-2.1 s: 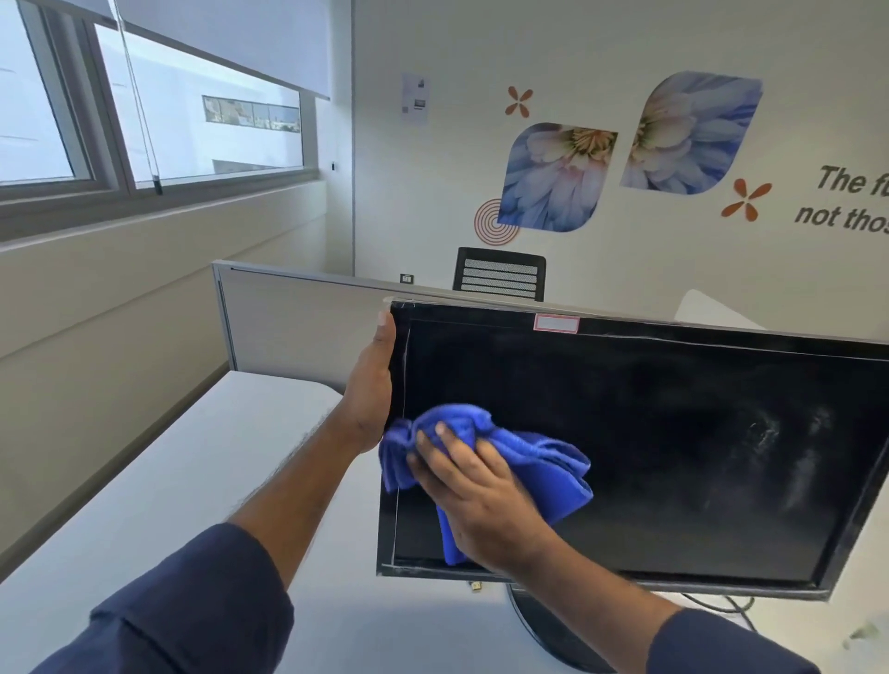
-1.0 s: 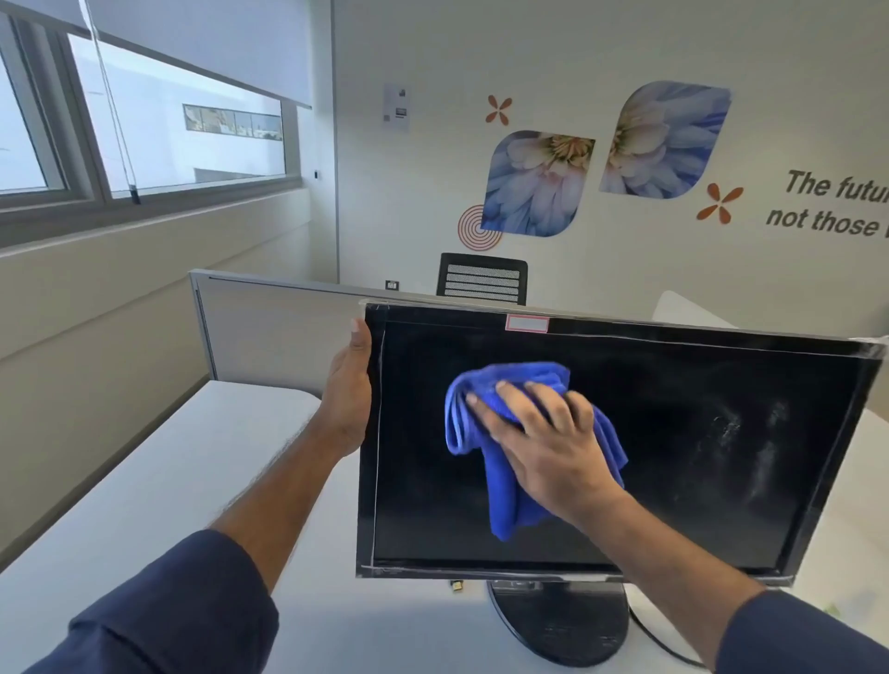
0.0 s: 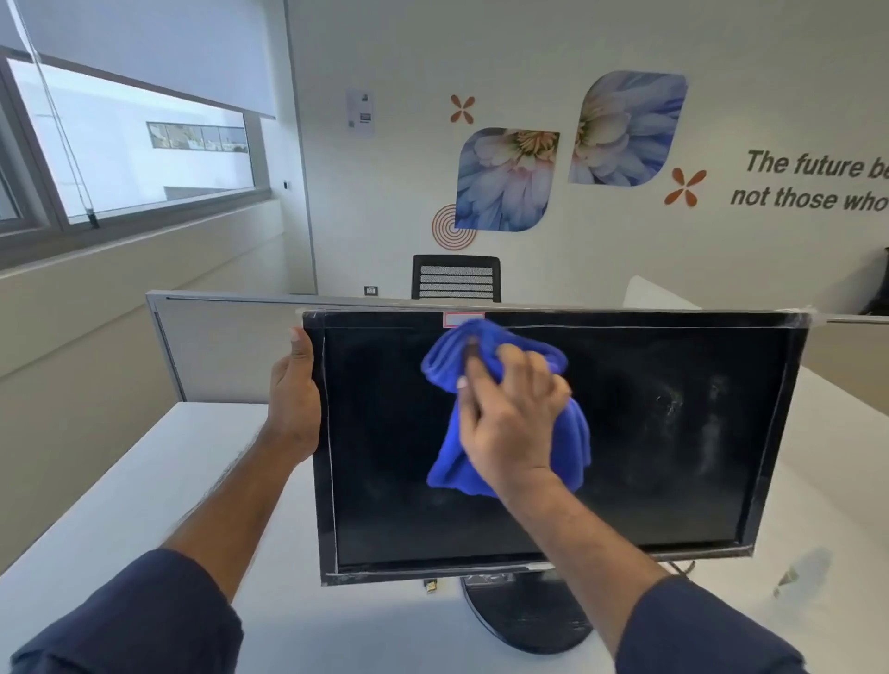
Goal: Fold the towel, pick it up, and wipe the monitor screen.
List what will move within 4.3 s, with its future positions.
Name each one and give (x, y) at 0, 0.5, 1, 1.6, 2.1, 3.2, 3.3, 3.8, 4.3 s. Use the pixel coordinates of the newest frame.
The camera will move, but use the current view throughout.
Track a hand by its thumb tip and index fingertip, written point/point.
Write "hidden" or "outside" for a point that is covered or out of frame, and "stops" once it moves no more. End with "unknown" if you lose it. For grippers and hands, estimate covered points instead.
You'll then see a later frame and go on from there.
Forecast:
blue microfiber towel: (500, 403) (596, 393) (570, 394) (662, 402) (656, 402) (660, 378) (692, 377) (730, 451) (731, 376)
left hand: (299, 325)/(356, 330) (300, 322)/(357, 328) (295, 324)/(354, 332) (299, 319)/(343, 336) (576, 307)/(564, 302) (583, 297)/(554, 315) (583, 296)/(563, 309) stops
right hand: (470, 373)/(478, 343) (583, 376)/(584, 344) (532, 379)/(540, 339) (648, 384)/(662, 344) (644, 381)/(644, 369) (640, 387)/(625, 352) (675, 378)/(666, 347) (726, 448)/(750, 410) (712, 353)/(744, 336)

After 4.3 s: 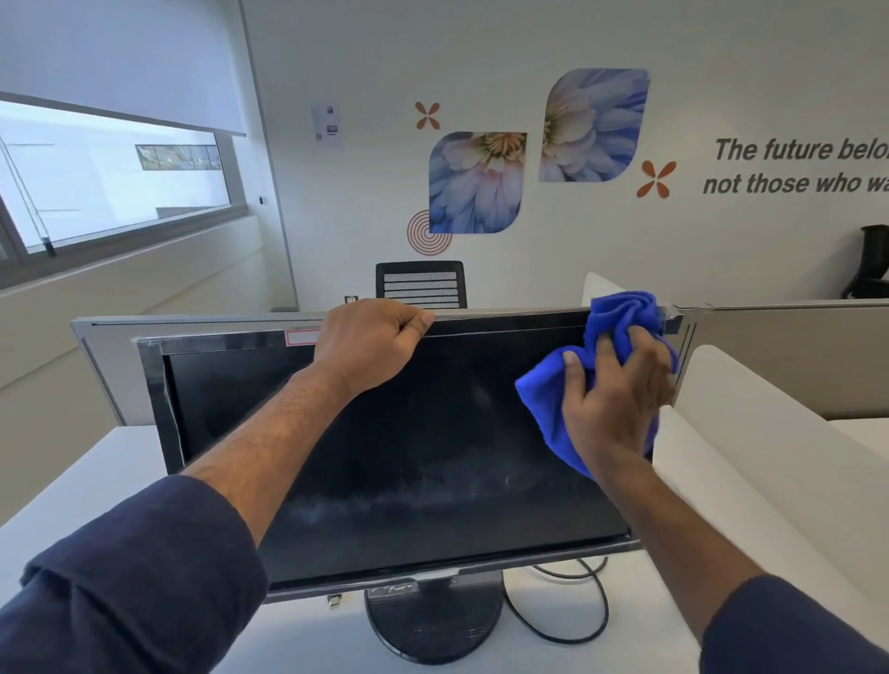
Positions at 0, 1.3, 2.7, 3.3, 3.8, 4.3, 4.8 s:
blue microfiber towel: (594, 375) (603, 494) (524, 492) (568, 413) (507, 495) (484, 507) (586, 389)
left hand: (427, 304)/(423, 320) (431, 305)/(429, 313) (428, 309)/(416, 328) (428, 309)/(408, 340) (428, 309)/(408, 336) (428, 308)/(403, 339) (432, 309)/(418, 333)
right hand: (574, 354)/(607, 334) (610, 488)/(611, 479) (513, 497)/(509, 447) (560, 421)/(552, 377) (509, 509)/(477, 480) (478, 539)/(446, 496) (579, 415)/(581, 370)

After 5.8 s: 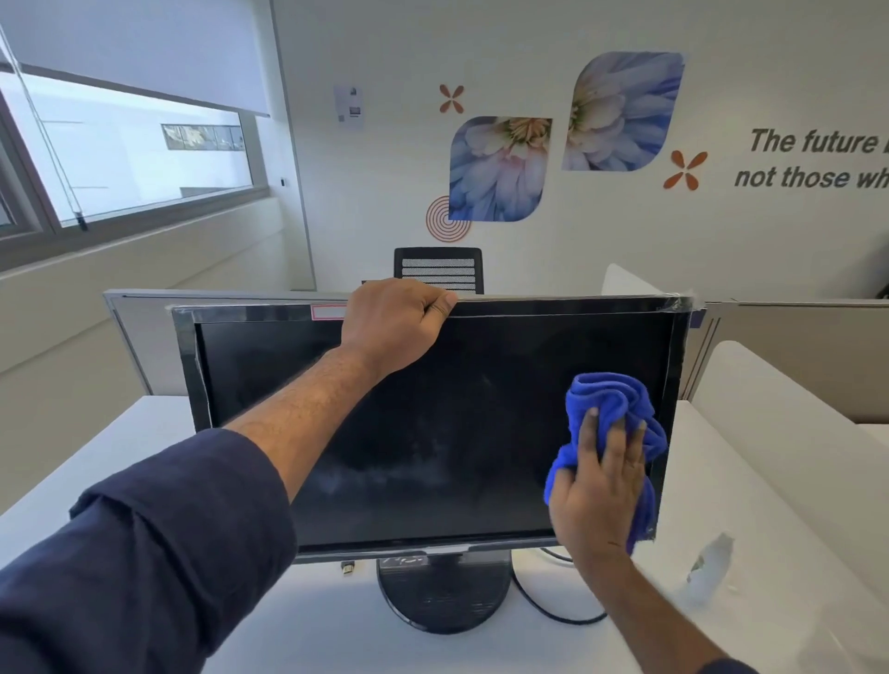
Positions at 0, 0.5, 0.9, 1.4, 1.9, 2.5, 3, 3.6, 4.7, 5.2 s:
blue microfiber towel: (606, 445) (451, 471) (557, 461) (427, 459) (511, 460) (399, 467) (486, 455) (373, 460) (292, 456) (364, 488)
left hand: (453, 288)/(439, 308) (448, 288)/(426, 318) (454, 289)/(433, 317) (446, 288)/(421, 319) (450, 289)/(428, 317) (456, 288)/(441, 308) (341, 331)/(349, 302) (214, 419)/(251, 431) (231, 438)/(247, 429) (219, 423)/(244, 430)
right hand: (573, 461)/(595, 415) (431, 505)/(409, 453) (521, 497)/(548, 437) (370, 500)/(399, 425) (441, 485)/(498, 424) (342, 503)/(373, 427) (426, 496)/(468, 424) (319, 500)/(343, 426) (249, 499)/(244, 436) (330, 530)/(321, 469)

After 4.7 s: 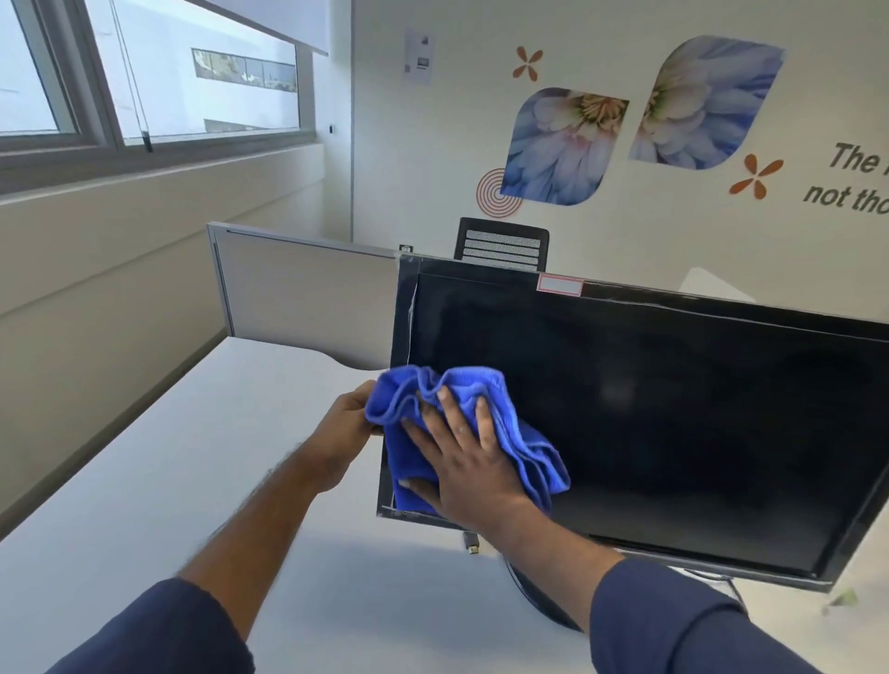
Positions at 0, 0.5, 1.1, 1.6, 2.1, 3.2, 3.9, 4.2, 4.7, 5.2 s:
blue microfiber towel: (458, 434) (526, 477) (541, 464) (502, 461) (609, 489) (787, 531) (807, 554) (799, 575) (817, 583) (803, 655)
left hand: (397, 405)/(412, 398) (389, 388)/(410, 399) (389, 386)/(412, 399) (388, 384)/(407, 402) (384, 384)/(405, 402) (379, 388)/(397, 392) (380, 392)/(396, 392) (410, 440)/(409, 457) (823, 617)/(816, 589) (774, 559)/(805, 565)
right hand: (410, 471)/(411, 405) (484, 514)/(481, 450) (479, 500)/(503, 422) (454, 495)/(461, 430) (546, 516)/(567, 450) (709, 540)/(769, 494) (770, 575)/(780, 533) (801, 578)/(786, 524) (792, 585)/(812, 522) (779, 671)/(824, 594)

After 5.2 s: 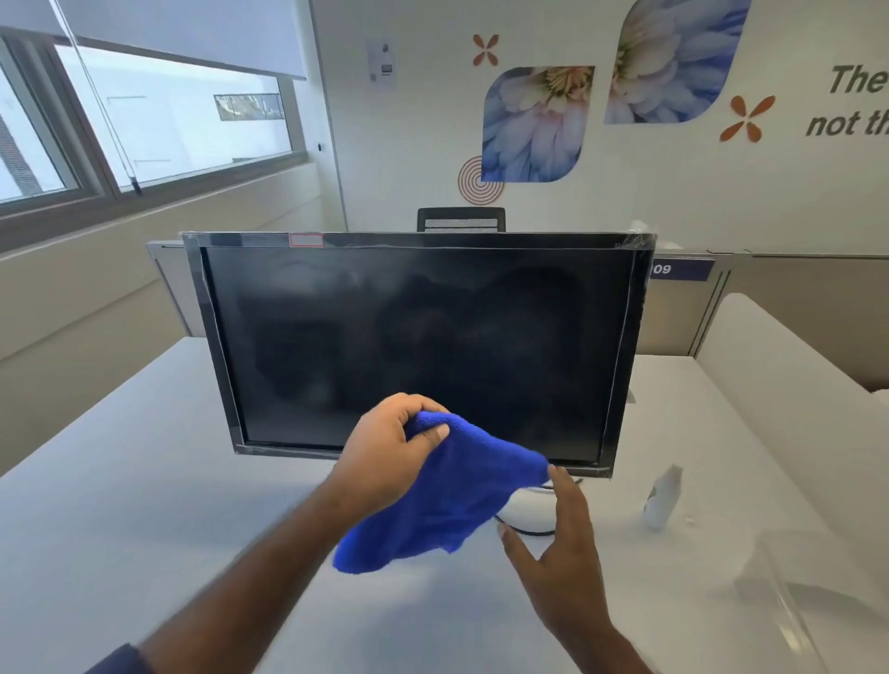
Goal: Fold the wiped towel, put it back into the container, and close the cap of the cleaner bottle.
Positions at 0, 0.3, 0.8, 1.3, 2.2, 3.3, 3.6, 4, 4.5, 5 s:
blue microfiber towel: (442, 489) (422, 490) (430, 535) (525, 599) (601, 595) (618, 545) (674, 542) (792, 580) (828, 655) outside
left hand: (440, 424)/(452, 423) (422, 418)/(438, 422) (363, 453)/(376, 459) (409, 587)/(419, 575) (575, 594)/(562, 563) (659, 557)/(649, 546) (714, 561)/(699, 526) (837, 575)/(803, 538) outside/(820, 535) outside/(850, 667)
right hand: (497, 527)/(546, 465) (481, 554)/(528, 480) (491, 550)/(482, 544) (537, 557)/(529, 559) (677, 610)/(668, 562) (692, 644)/(662, 597) (812, 603)/(798, 563) outside outside outside

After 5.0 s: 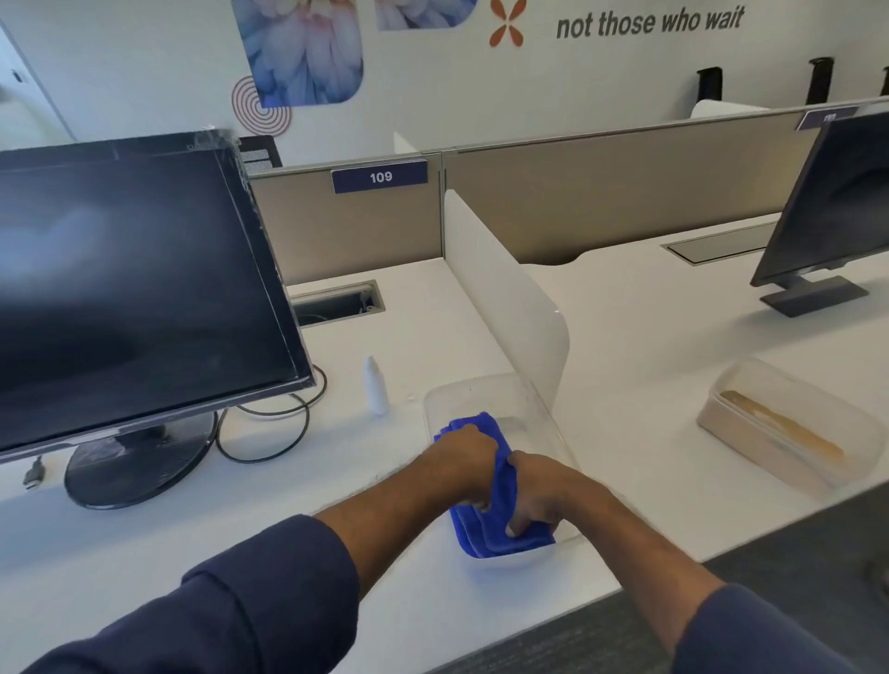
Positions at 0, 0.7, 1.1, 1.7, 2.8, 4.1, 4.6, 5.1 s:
blue microfiber towel: (497, 493) (490, 497) (483, 471) stops
small white spray bottle: (375, 386) (375, 386) (375, 386) (375, 386) (344, 402) (298, 469) (297, 479) (308, 482)
small clear bottle cap: (410, 397) (410, 397) (410, 397) (410, 397) hidden (318, 401) (311, 432) (320, 437)
left hand: (488, 499)/(483, 464) (490, 455)/(484, 427) (338, 455)/(332, 431) (364, 414)/(332, 390) (360, 405)/(349, 396) (314, 493)/(290, 461) (310, 502)/(295, 465) (324, 503)/(304, 469)
right hand: (509, 535)/(505, 480) (501, 503)/(502, 472) (469, 403)/(475, 388) (417, 352)/(420, 339) (406, 382)/(405, 379) (325, 401)/(316, 392) (322, 436)/(302, 418) (321, 433)/(318, 427)

